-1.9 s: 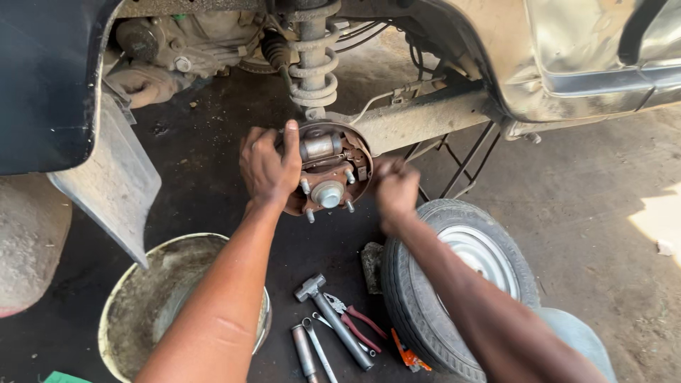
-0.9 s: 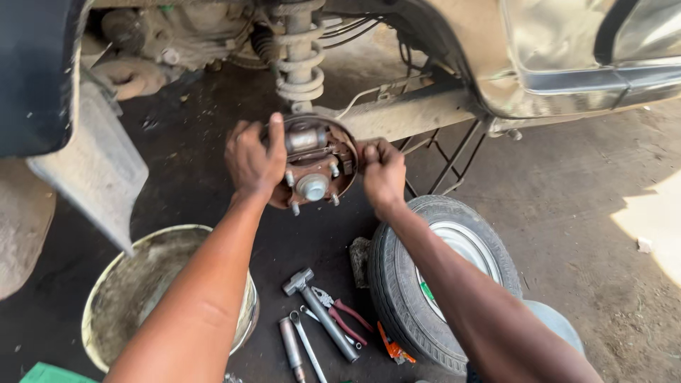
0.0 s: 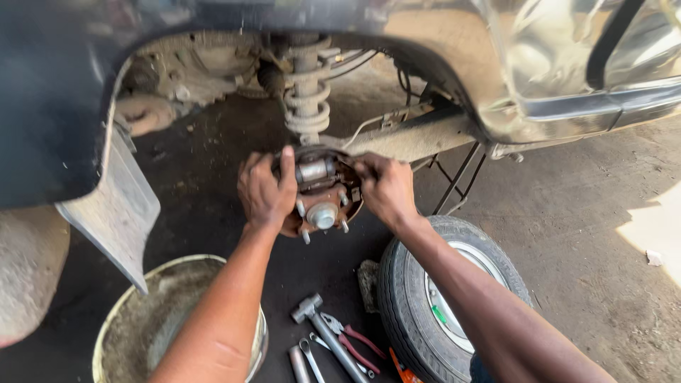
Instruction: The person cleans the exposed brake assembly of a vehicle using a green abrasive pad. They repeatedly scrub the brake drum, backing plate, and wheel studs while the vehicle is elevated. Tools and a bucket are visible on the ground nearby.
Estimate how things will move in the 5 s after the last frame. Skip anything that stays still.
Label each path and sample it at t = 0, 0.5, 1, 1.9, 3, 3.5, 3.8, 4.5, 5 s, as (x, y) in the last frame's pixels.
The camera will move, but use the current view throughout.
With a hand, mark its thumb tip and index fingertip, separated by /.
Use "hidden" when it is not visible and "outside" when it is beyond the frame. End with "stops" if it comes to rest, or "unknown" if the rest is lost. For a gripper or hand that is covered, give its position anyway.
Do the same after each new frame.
small piece of green-backed sandpaper: (350, 164) (363, 168) (362, 167) (368, 159) (361, 180) (363, 179) (368, 188) (366, 178) (365, 183)
right hand: (364, 166)/(357, 164) (372, 171)/(364, 170) (374, 171)/(367, 169) (383, 149)/(375, 149) (375, 207)/(362, 172) (365, 200)/(360, 164) (370, 210)/(368, 170) (377, 202)/(365, 163) (374, 218)/(368, 164)

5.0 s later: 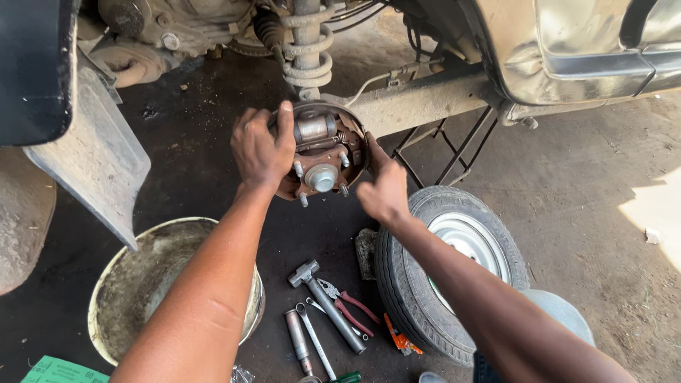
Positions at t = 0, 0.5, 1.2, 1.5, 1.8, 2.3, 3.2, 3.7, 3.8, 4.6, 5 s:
small piece of green-backed sandpaper: (368, 147) (352, 128) (377, 165) (374, 166) (372, 159) (385, 160) (370, 172) (381, 165) (383, 164) (376, 172) (378, 169)
left hand: (289, 106)/(275, 124) (290, 106)/(276, 123) (293, 105)/(278, 117) (293, 107)/(277, 117) (293, 108)/(267, 102) (269, 120)/(252, 127) (262, 178)/(241, 177) (265, 201)/(246, 194) stops
right hand: (376, 185)/(373, 126) (367, 169)/(359, 114) (371, 182)/(384, 154) (363, 181)/(364, 157) (359, 167)/(368, 148) (377, 172)/(373, 151) (361, 178)/(363, 166) (382, 185)/(369, 167) (364, 185)/(377, 160) (367, 185)/(360, 162) (378, 198)/(384, 157)

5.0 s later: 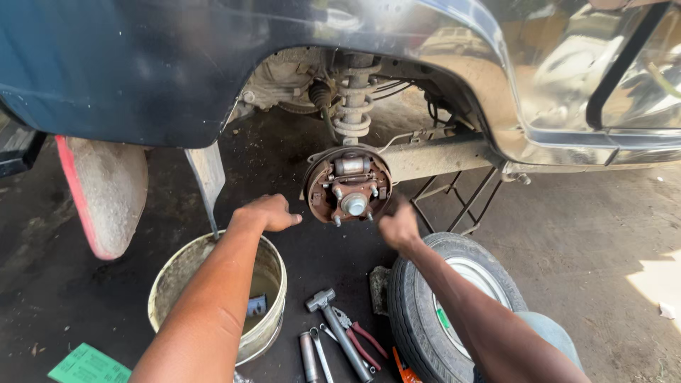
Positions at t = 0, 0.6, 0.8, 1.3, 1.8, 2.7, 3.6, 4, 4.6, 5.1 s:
small piece of green-backed sandpaper: (392, 204) (392, 199) (390, 203) (393, 176) (382, 178) (331, 171) (326, 167) (307, 159) (335, 170) (330, 174)
left hand: (298, 219)/(282, 216) (295, 215)/(283, 210) (297, 210)/(283, 206) (292, 218)/(281, 211) (289, 217)/(280, 212) (285, 214)/(280, 208) (314, 173)/(316, 172) (296, 166)/(303, 168) (323, 175)/(329, 170) (316, 184)/(326, 184)
right hand: (391, 227)/(397, 196) (380, 219)/(391, 194) (383, 223)/(401, 186) (380, 212)/(389, 164) (384, 189)/(379, 167) (340, 187)/(341, 188) (328, 153)/(326, 150) (346, 124)/(351, 120) (348, 132)/(363, 121) (343, 134)/(363, 120)

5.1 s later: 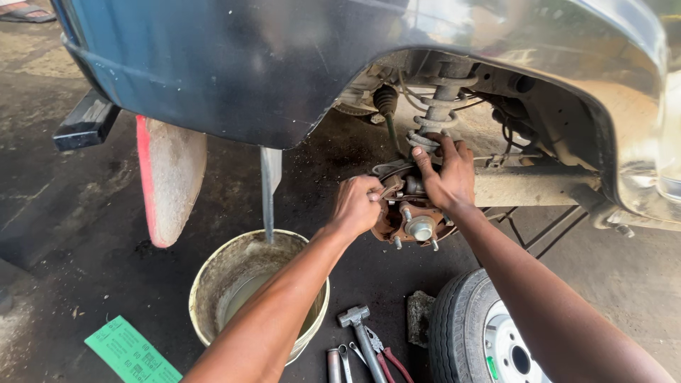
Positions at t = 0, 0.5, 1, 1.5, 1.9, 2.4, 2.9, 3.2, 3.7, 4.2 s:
small piece of green-backed sandpaper: (387, 190) (379, 196) (388, 189) (392, 189) (392, 189) (382, 193) (374, 200) (381, 194) (394, 189) (396, 180)
left hand: (370, 198)/(380, 200) (362, 201)/(372, 205) (370, 195)/(380, 195) (372, 194)/(377, 196) (372, 191)/(382, 197) (360, 206)/(371, 205) (359, 203)/(374, 204) (368, 199)/(378, 200) (380, 202)/(390, 197) (387, 195)/(394, 181)

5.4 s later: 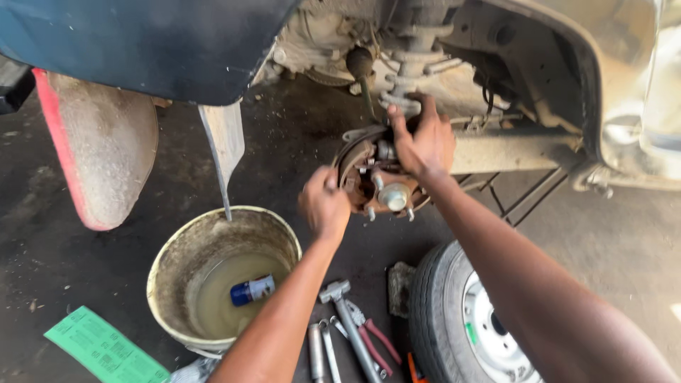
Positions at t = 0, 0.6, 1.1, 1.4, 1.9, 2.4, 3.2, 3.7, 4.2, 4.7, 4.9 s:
small piece of green-backed sandpaper: (334, 177) (332, 171) (336, 161) (328, 162) (329, 161) (326, 165) (337, 162) (334, 168) (333, 167) (365, 153) (332, 171)
left hand: (328, 181)/(335, 177) (339, 192)/(347, 193) (334, 165)/(343, 164) (332, 190)/(342, 182) (329, 162)/(340, 159) (334, 192)/(341, 181) (338, 177)/(345, 179) (354, 183)/(357, 172) (345, 190)/(349, 179) (361, 186)/(357, 155) (353, 198)/(351, 170)
right hand: (393, 111)/(418, 99) (391, 106)/(419, 89) (388, 104)/(414, 92) (390, 99)/(415, 84) (388, 98)/(410, 85) (395, 101)/(414, 90) (398, 109)/(416, 97) stops

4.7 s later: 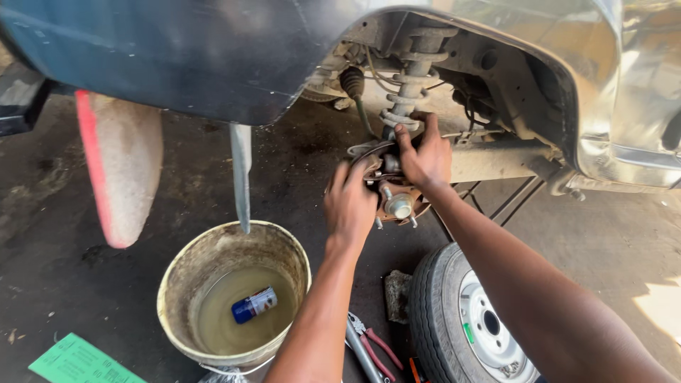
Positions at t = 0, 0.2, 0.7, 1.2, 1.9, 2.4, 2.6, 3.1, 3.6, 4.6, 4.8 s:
small piece of green-backed sandpaper: (367, 165) (336, 183) (359, 174) (332, 188) (363, 175) (370, 163) (345, 183) (342, 177) (364, 174) stops
left hand: (364, 196)/(360, 167) (357, 208)/(354, 181) (352, 196)/(352, 174) (374, 176)/(379, 157) (351, 191)/(358, 174) (357, 180)/(365, 166) (347, 196)/(351, 179) (346, 198)/(349, 183) (351, 186)/(358, 176) (351, 177)/(360, 173) (346, 184)/(355, 179)

